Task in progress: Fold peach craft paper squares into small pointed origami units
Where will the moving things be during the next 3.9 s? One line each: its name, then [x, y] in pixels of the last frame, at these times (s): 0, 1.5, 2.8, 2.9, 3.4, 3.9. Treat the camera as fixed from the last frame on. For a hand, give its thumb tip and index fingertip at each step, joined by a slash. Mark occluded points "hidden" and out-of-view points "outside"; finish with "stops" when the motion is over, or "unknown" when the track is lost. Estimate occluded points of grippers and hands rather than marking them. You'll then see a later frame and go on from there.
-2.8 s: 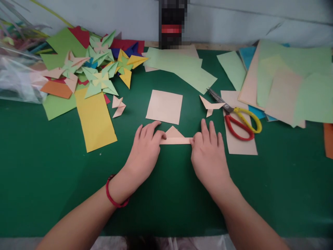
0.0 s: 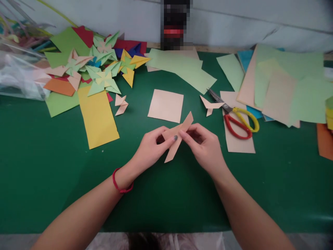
partly folded peach paper: [176, 135] [171, 131] stops
left hand: [176, 137]/[172, 142] [175, 134]/[174, 131] [176, 135]/[173, 134] [176, 135]/[172, 136] [177, 136]/[176, 135] [174, 133]/[174, 138]
right hand: [182, 132]/[181, 135] [181, 143]/[172, 140] [180, 136]/[182, 134] [180, 136]/[183, 134] [181, 135]/[185, 135] [182, 133]/[184, 135]

